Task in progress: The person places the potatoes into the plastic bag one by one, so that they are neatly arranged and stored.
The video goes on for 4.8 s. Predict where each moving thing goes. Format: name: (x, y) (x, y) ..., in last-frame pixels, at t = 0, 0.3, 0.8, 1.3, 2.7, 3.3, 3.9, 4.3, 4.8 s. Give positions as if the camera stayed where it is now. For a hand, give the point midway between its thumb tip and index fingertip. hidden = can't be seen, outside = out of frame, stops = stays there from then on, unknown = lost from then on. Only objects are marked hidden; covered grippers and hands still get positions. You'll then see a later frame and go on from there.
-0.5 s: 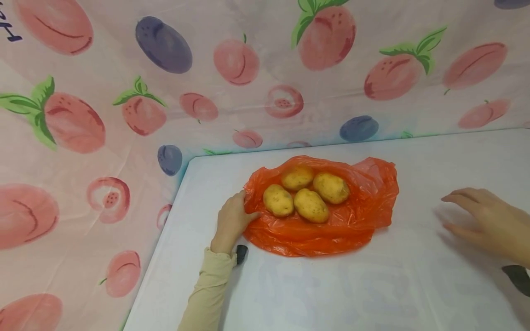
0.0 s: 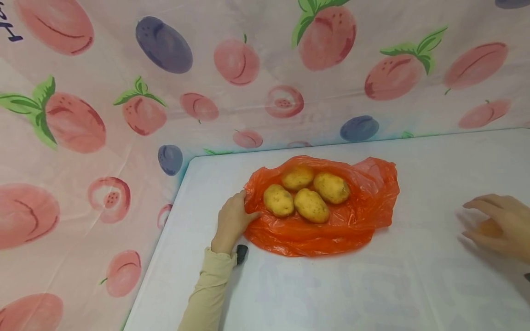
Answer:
yellow potato: (492, 228) (492, 228) (495, 229) (492, 225) (448, 204) (430, 194) (410, 187) (396, 184) (377, 183)
right hand: (460, 219) (468, 225) (477, 226) (472, 221) (432, 205) (414, 198) (395, 191) (381, 188) (361, 187)

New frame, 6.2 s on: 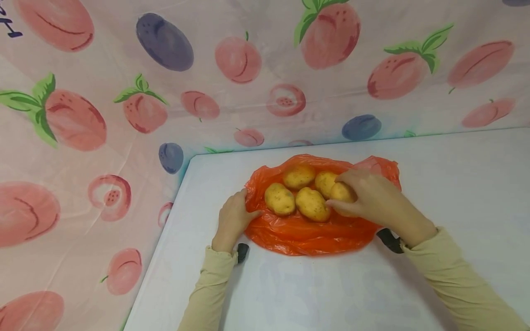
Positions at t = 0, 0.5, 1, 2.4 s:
yellow potato: (343, 194) (340, 204) (341, 207) (339, 210)
right hand: (333, 197) (332, 204) (334, 208) unknown

